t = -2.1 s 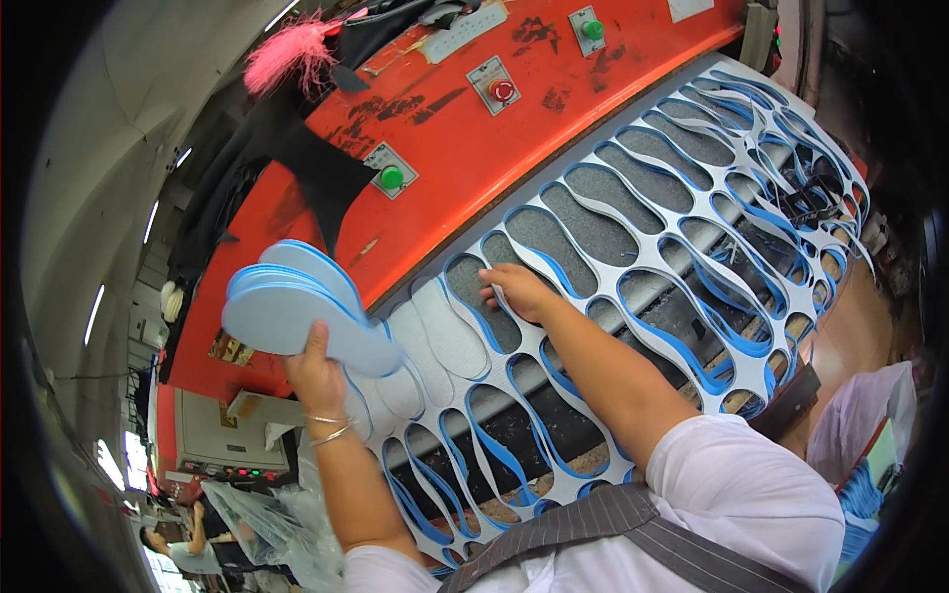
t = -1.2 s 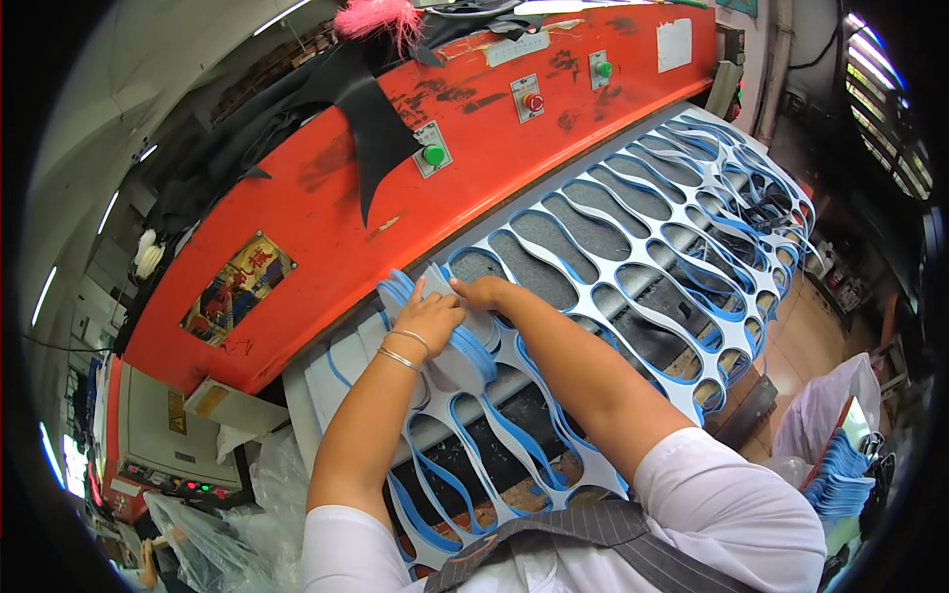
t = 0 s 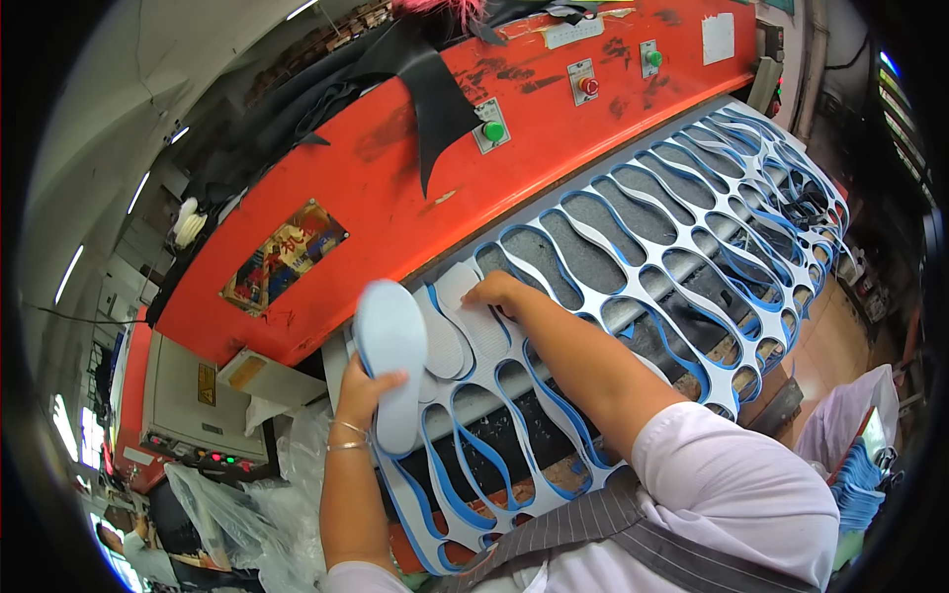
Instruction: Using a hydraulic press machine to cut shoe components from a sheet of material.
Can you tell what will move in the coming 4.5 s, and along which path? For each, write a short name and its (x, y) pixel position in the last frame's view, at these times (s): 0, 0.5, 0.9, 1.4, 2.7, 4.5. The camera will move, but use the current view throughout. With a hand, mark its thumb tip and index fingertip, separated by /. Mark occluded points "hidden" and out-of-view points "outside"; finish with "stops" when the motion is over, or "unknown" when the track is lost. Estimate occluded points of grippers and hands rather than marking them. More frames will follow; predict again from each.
stack of blue and white insoles: (391, 360) (442, 282) (412, 381) (410, 353) (372, 391) hidden
left hand: (407, 377)/(388, 350) (455, 272)/(436, 260) (399, 415)/(385, 372) (403, 370)/(424, 362) (375, 374)/(391, 350) unknown
right hand: (461, 297)/(474, 294) (491, 269)/(471, 280) (454, 299)/(478, 284) (436, 297)/(442, 316) (384, 333)/(400, 298) (599, 468)/(587, 448)

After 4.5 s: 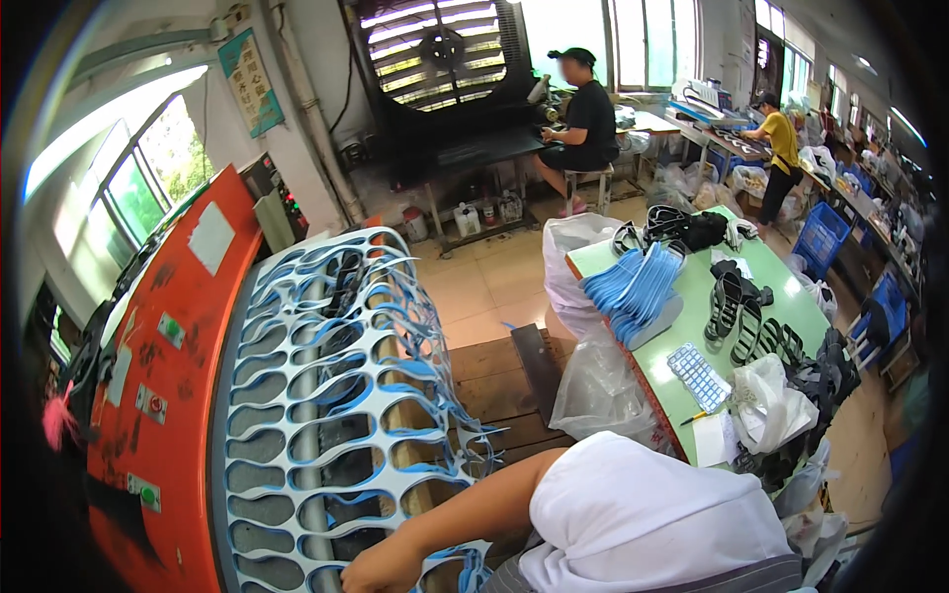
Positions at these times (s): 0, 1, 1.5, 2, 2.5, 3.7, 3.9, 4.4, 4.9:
stack of blue and white insoles: hidden (512, 473) (511, 500) (519, 406) (609, 376) (713, 369) (705, 359) (705, 359) hidden
large white and blue foam sheet with cutouts: (341, 415) (341, 415) (341, 415) (341, 415) (341, 415) (341, 415) (341, 415) (341, 415) (326, 469)
black metal sole-shaped cutting die: (341, 282) (341, 282) (341, 282) (341, 282) (341, 282) (341, 282) (341, 282) (330, 299) (331, 285)
right hand: outside (592, 402)/(584, 397) (722, 415)/(727, 423) (644, 392)/(652, 380) (627, 376)/(615, 376) (704, 314)/(712, 306) (631, 300)/(639, 286) (348, 313)/(339, 304) (342, 271)/(335, 271)

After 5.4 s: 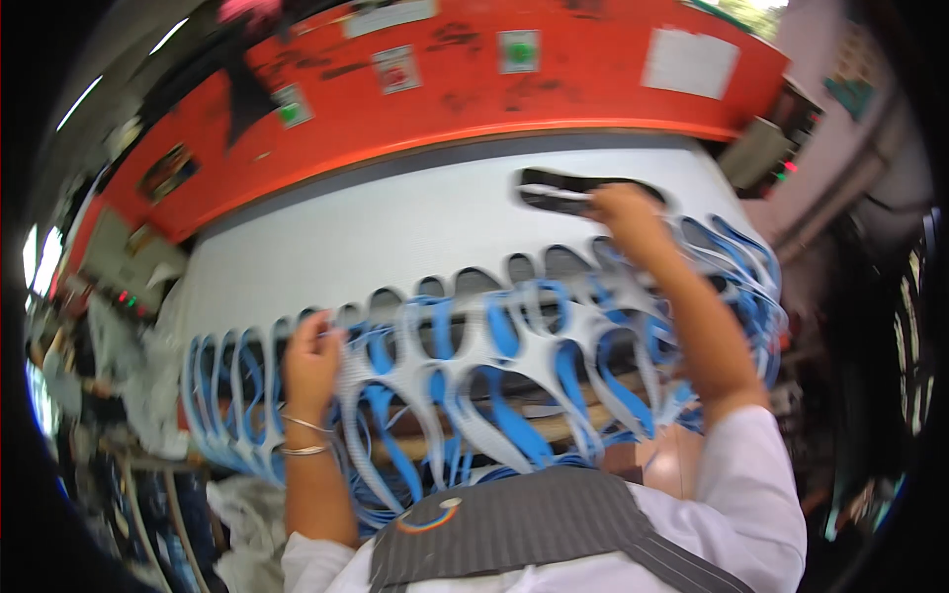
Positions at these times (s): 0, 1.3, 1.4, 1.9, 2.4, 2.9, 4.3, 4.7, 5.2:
large white and blue foam sheet with cutouts: (460, 326) (422, 333) (424, 332) (294, 347) (233, 329) (245, 307) (264, 306) (244, 328) (189, 343)
black metal sole-shaped cutting die: (586, 194) (558, 236) (558, 236) (470, 239) (217, 287) (217, 275) hidden hidden (199, 308)
left hand: (338, 338)/(328, 321) (339, 318)/(314, 316) (341, 318)/(315, 316) (196, 365)/(181, 354) (211, 376)/(197, 360) (216, 365)/(200, 346) (257, 354)/(258, 358) (262, 372)/(260, 379) (196, 355)/(195, 347)
right hand: (597, 218)/(597, 207) (620, 221)/(631, 209) (602, 213)/(613, 197) (469, 258)/(470, 259) (231, 316)/(220, 299) (217, 324)/(220, 289) (603, 61)/(658, 88) (162, 238)/(159, 232) (214, 346)/(208, 338)

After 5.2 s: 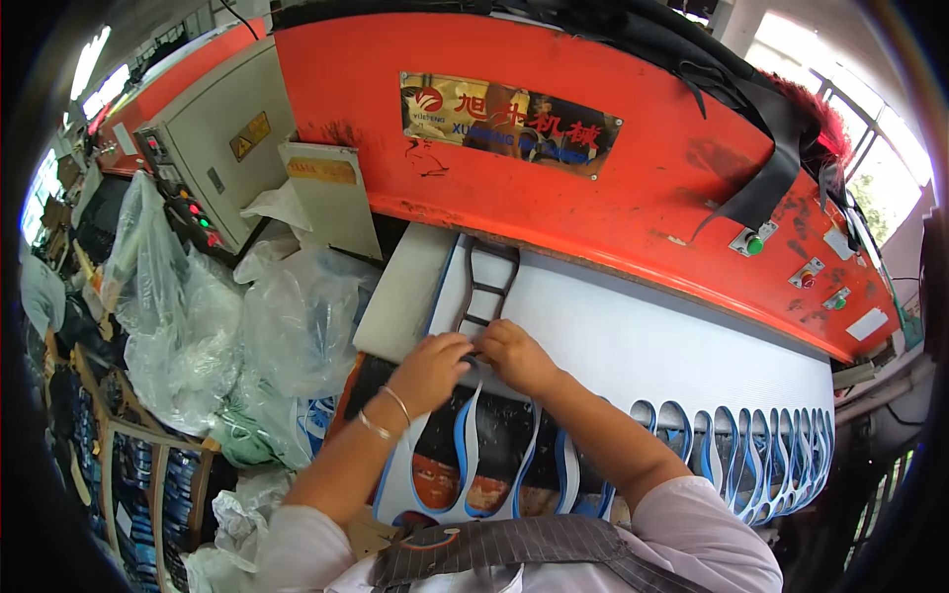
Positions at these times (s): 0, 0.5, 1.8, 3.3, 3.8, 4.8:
green and yellow hammer: hidden hidden hidden hidden (665, 374) (563, 448)
left hand: (468, 366)/(470, 352) (463, 399)/(452, 394) (445, 351)/(443, 339) (610, 481)/(602, 477) (581, 493)/(564, 492) (482, 483)/(479, 480)
right hand: (486, 356)/(480, 343) (478, 396)/(477, 391) (678, 345)/(681, 328) (849, 366)/(846, 368) (696, 447)/(684, 426) (628, 463)/(632, 438)

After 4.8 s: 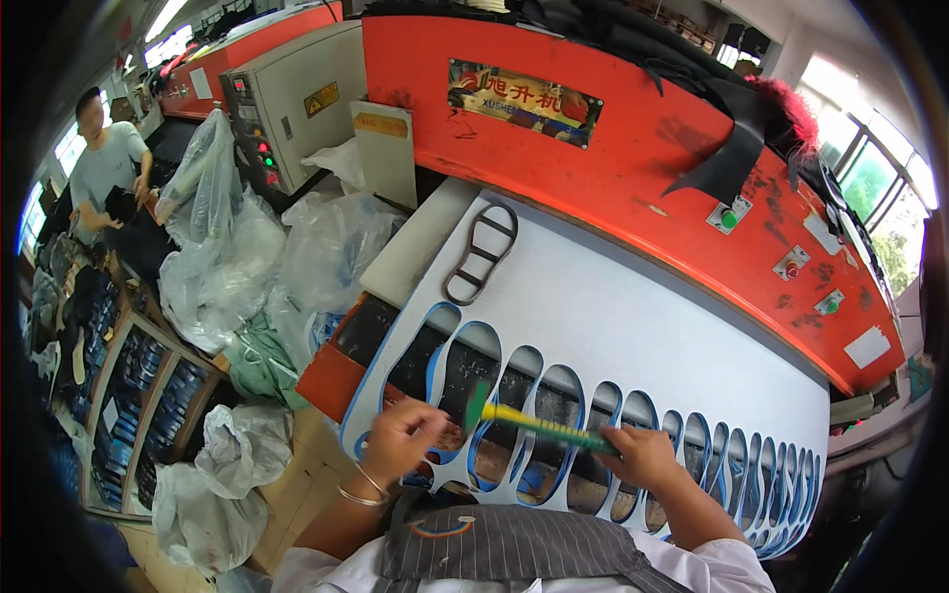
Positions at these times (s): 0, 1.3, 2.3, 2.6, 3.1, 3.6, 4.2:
black metal sole-shaped cutting die: (480, 255) (472, 328) (534, 364) (553, 340) (529, 278) (532, 280) hidden
white insole with blue edge: hidden hidden (459, 358) (395, 302) (445, 372) (450, 374) (599, 310)
left hand: (441, 421)/(441, 420) (454, 302)/(489, 291) (503, 412)/(482, 316) (363, 288)/(387, 285) (475, 364)/(475, 346) (476, 362)/(479, 350) (622, 293)/(618, 262)
right hand: (597, 452)/(608, 429) (503, 361)/(516, 328) (549, 367)/(504, 366) (641, 341)/(565, 342) (519, 340)/(524, 293) (507, 336)/(541, 297) (760, 311)/(785, 293)

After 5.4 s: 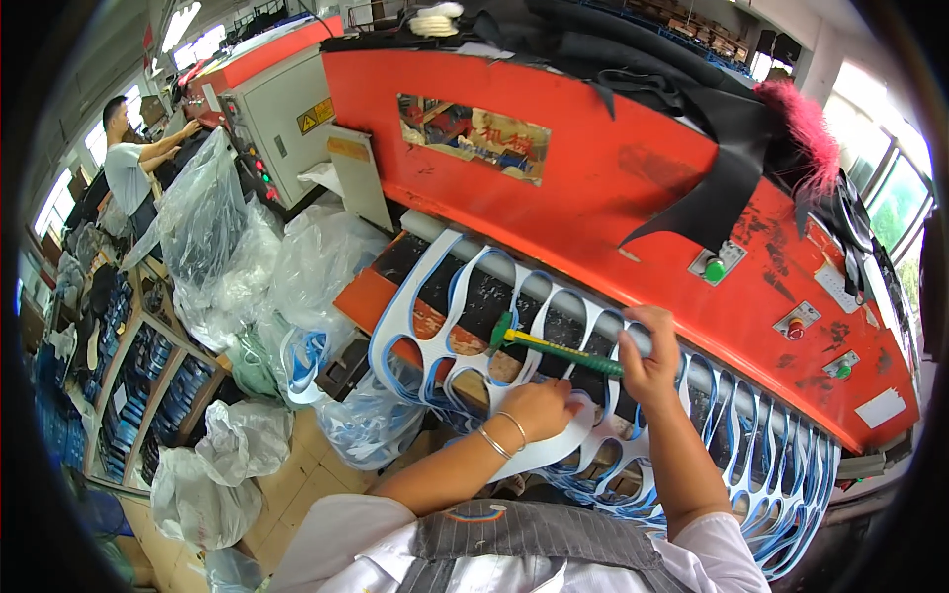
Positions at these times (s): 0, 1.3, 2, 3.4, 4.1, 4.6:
black metal sole-shaped cutting die: hidden (475, 312) (474, 290) (559, 363) (491, 447) (514, 430)
white insole with blue edge: (546, 437) (414, 427) (414, 427) (414, 427) (414, 427) hidden
blue insole: hidden hidden (450, 345) (306, 229) (363, 425) (363, 425)
white insole with blue edge: hidden (475, 316) (480, 293) (543, 360) (491, 425) (446, 405)
left hand: (576, 405)/(560, 395) (438, 380)/(436, 350) (455, 334)/(459, 308) (291, 222)/(302, 202) (471, 436)/(471, 391) (414, 364)/(421, 352)
right hand: (624, 336)/(634, 316) (456, 376)/(460, 371) (465, 325)/(471, 323) (563, 395)/(545, 342) (495, 487)/(506, 423) (509, 452)/(494, 417)

